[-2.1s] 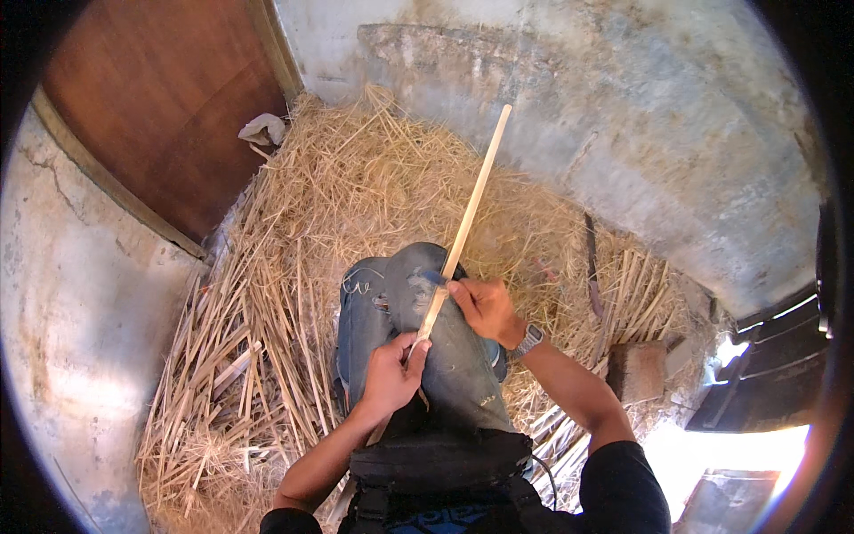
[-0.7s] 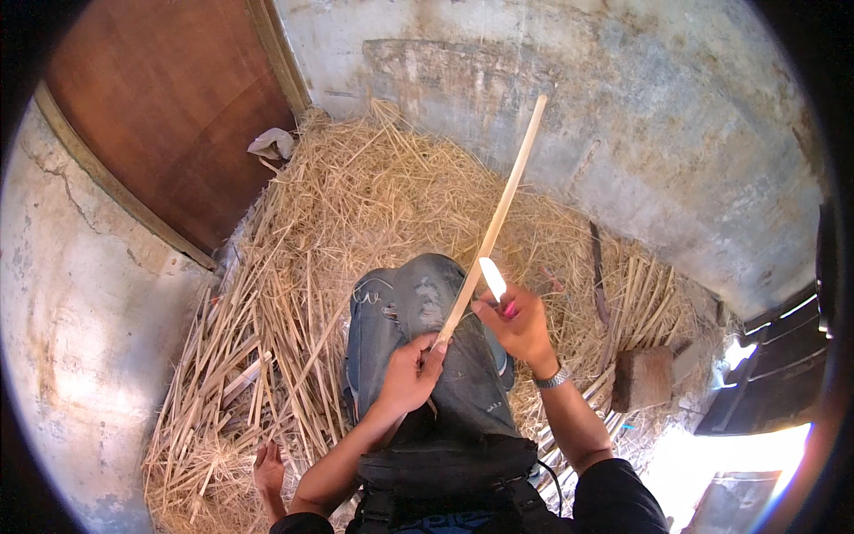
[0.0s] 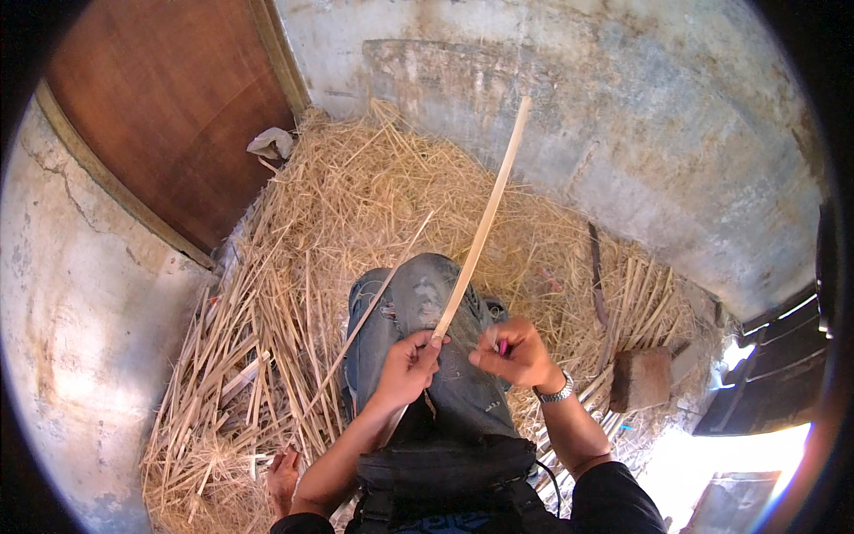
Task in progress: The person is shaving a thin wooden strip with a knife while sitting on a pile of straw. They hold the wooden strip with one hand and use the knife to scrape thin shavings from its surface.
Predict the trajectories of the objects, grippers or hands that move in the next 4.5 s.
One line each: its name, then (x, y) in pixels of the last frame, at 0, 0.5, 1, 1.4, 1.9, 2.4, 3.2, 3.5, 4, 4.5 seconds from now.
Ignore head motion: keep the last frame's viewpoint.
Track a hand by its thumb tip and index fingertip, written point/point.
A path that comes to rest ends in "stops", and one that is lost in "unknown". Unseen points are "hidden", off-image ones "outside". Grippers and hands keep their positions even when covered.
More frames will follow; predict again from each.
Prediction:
long pale wooden strip: (466, 276) (473, 292) (485, 288) (480, 285) (476, 267) (456, 288) (448, 305) (425, 349) (404, 384) (419, 357)
knife with pink handle: (500, 343) (486, 301) (484, 306) (479, 307) (472, 316) (475, 310) (461, 322) (480, 276) (554, 215) (438, 416)
brownish wooden strip: (363, 318) (363, 318) (337, 346) (256, 329) (255, 348) stops
left hand: (438, 341)/(447, 344) (434, 355)/(455, 359) (337, 339)/(325, 328) (265, 333)/(252, 327) (421, 374)/(419, 342) (432, 357)/(434, 327) (421, 373)/(430, 349) (395, 401)/(402, 375) (352, 456)/(364, 436) (374, 422)/(389, 406)
right hand: (470, 358)/(483, 358) (470, 311)/(477, 301) (467, 320)/(473, 316) (465, 321)/(470, 317) (446, 329)/(461, 333) (479, 314)/(479, 324) (449, 333)/(473, 331) (471, 294)/(489, 293) (549, 211)/(548, 231) (433, 415)/(457, 399)

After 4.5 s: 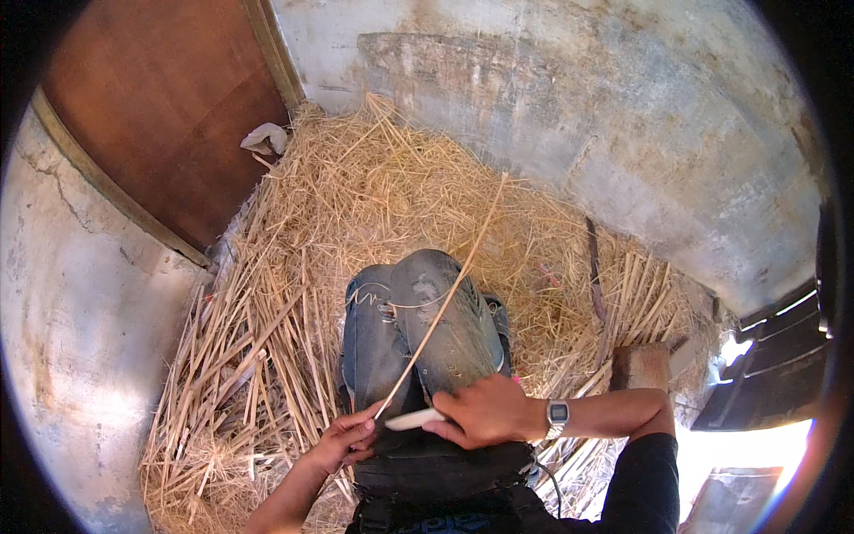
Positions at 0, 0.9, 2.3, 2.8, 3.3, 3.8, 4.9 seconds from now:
long pale wooden strip: (416, 355) (394, 375) (393, 378) (396, 379) (425, 333) (410, 372) (419, 346)
knife with pink handle: (438, 415) (513, 231) (497, 235) (479, 259) (458, 312) (502, 230) (451, 356)
left hand: (372, 422)/(386, 405) (346, 443)/(356, 421) (371, 423)/(366, 398) (375, 422)/(369, 399) (406, 383)/(402, 358) (386, 416)/(387, 391) (401, 410)/(401, 381)
right hand: (432, 415)/(456, 398) (511, 227)/(518, 228) (502, 235)/(512, 245) (484, 257)/(491, 271) (463, 310)/(478, 316) (511, 238)/(506, 218) (468, 346)/(452, 338)

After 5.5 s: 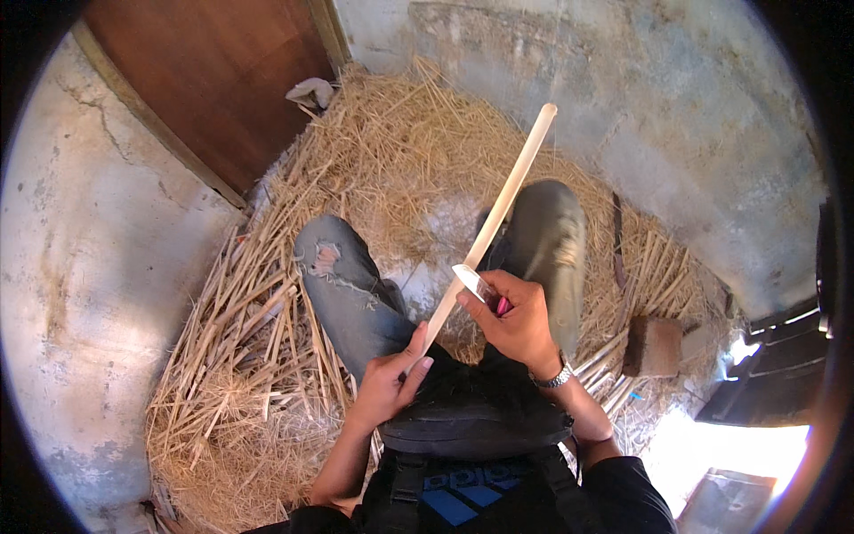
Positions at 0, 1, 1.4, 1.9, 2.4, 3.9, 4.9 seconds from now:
long pale wooden strip: (454, 290) (418, 278) (411, 288) (410, 298) (404, 309) stops
knife with pink handle: (486, 292) (459, 267) (437, 284) (447, 277) (454, 245) (461, 209) (478, 188)
left hand: (424, 363)/(419, 330) (404, 304)/(412, 295) (400, 306)/(409, 300) (399, 318)/(406, 308) (397, 338)/(395, 325) stops
right hand: (464, 298)/(472, 284) (461, 264)/(459, 263) (421, 284)/(438, 288) (435, 272)/(451, 275) (436, 260)/(457, 259) (440, 215)/(455, 205) (461, 192)/(471, 207)

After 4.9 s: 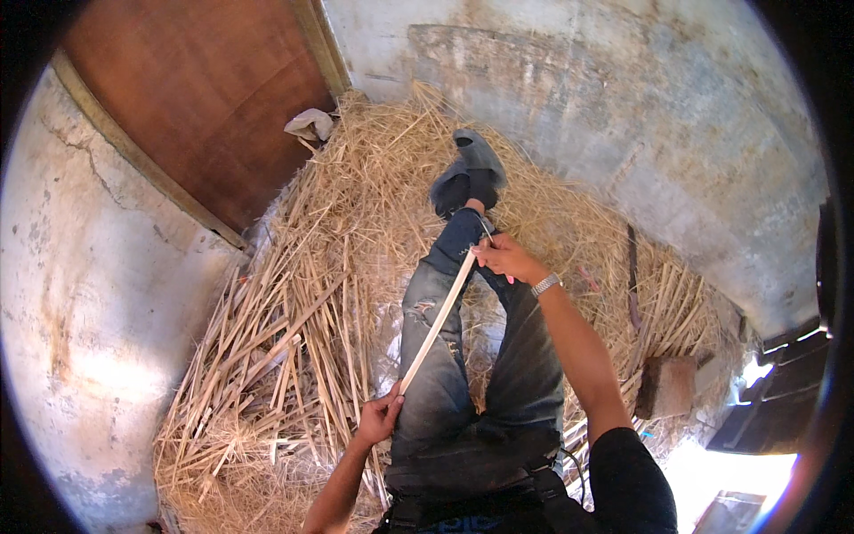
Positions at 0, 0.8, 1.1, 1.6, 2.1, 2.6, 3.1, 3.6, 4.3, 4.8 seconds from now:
knife with pink handle: (494, 246) (485, 256) (500, 241) (475, 287) (453, 334) (469, 281) (460, 293) (462, 273) (444, 326) (437, 344)
left hand: (400, 399)/(400, 386) (397, 401)/(400, 390) (400, 403)/(400, 393) (400, 402)/(396, 387) (399, 406)/(394, 391) (399, 404)/(402, 408) (402, 402)/(407, 401) (396, 396)/(404, 389) (394, 397)/(402, 388) (403, 393)/(408, 385)
right hand: (475, 250)/(486, 265) (478, 247)/(478, 250) (492, 240)/(501, 247) (456, 295)/(474, 301) (442, 331)/(461, 324) (457, 283)/(469, 285) (454, 296)/(443, 280) (459, 281)/(450, 266) (442, 328)/(429, 315) (435, 348)/(422, 334)

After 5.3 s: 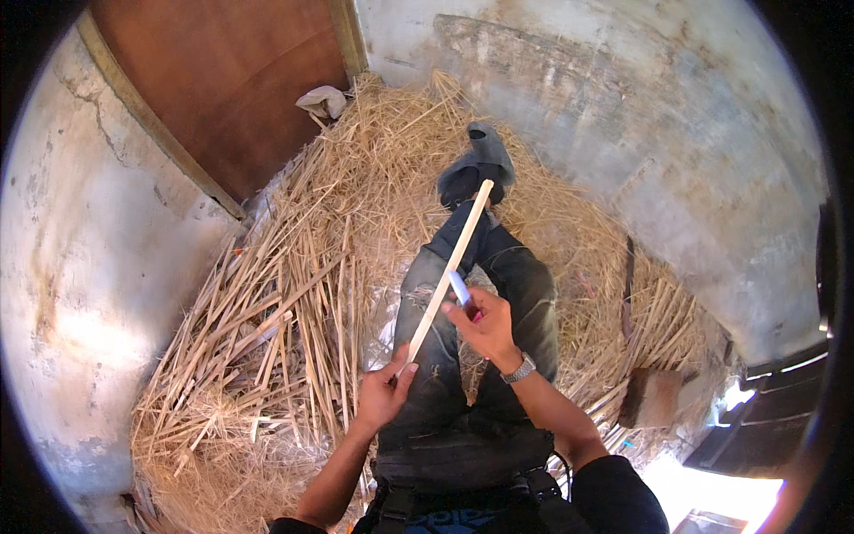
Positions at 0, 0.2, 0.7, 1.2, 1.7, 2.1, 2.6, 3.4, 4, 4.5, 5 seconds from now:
long pale wooden strip: (422, 330) (427, 329) (424, 337) (412, 350) (402, 363) (388, 362) (386, 363) (393, 359) (399, 350) (400, 347) (414, 334)
knife with pink handle: (467, 300) (451, 316) (478, 292) (467, 298) (491, 274) (492, 257) (489, 266) (477, 277) (459, 297) (464, 286) (433, 319)
left hand: (412, 368)/(404, 349) (416, 367)/(407, 347) (411, 377)/(405, 355) (407, 376)/(400, 376) (379, 399)/(379, 392) (361, 400)/(357, 394) (359, 394)/(356, 387) (373, 391)/(370, 389) (392, 369)/(388, 372) (375, 390)/(374, 382) (397, 371)/(397, 368)
right hand: (449, 306)/(457, 306) (434, 321)/(452, 328) (460, 291)/(469, 286) (453, 296)/(455, 301) (475, 272)/(481, 279) (494, 260)/(493, 241) (493, 268)/(488, 251) (478, 281)/(475, 265) (462, 300)/(455, 285) (461, 287)/(465, 287) (434, 322)/(434, 321)

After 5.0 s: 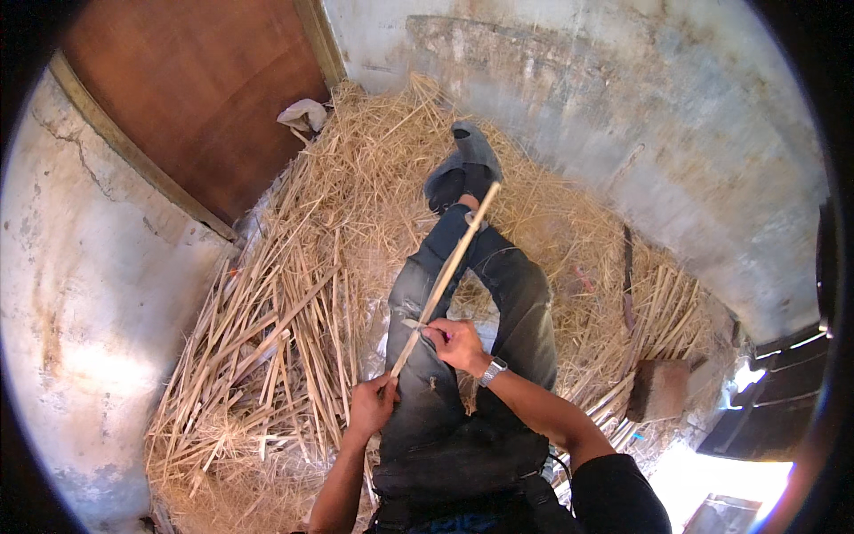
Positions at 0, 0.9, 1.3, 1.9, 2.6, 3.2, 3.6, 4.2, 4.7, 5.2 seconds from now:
long pale wooden strip: (410, 346) (414, 332) (419, 329) (424, 349) (403, 353) (407, 351) (414, 333) (415, 333) (418, 331) (426, 325)
knife with pink handle: (427, 330) (472, 278) (458, 286) (597, 261) (498, 253) (430, 336) (433, 322) (434, 320) (432, 338) (433, 333)
left hand: (394, 385)/(395, 381) (404, 358)/(401, 348) (405, 364)/(405, 346) (392, 380)/(391, 367) (377, 390)/(377, 378) (399, 366)/(397, 359) (404, 357)/(405, 372) (405, 357)/(406, 373) (408, 352)/(412, 365) (411, 360)/(410, 354)
right hand: (428, 332)/(428, 332) (458, 282)/(467, 279) (444, 288)/(456, 302) (622, 236)/(620, 253) (502, 257)/(498, 238) (433, 341)/(417, 326) (435, 326)/(426, 309) (439, 323)/(428, 306) (429, 342)/(418, 330) (418, 339)/(438, 342)

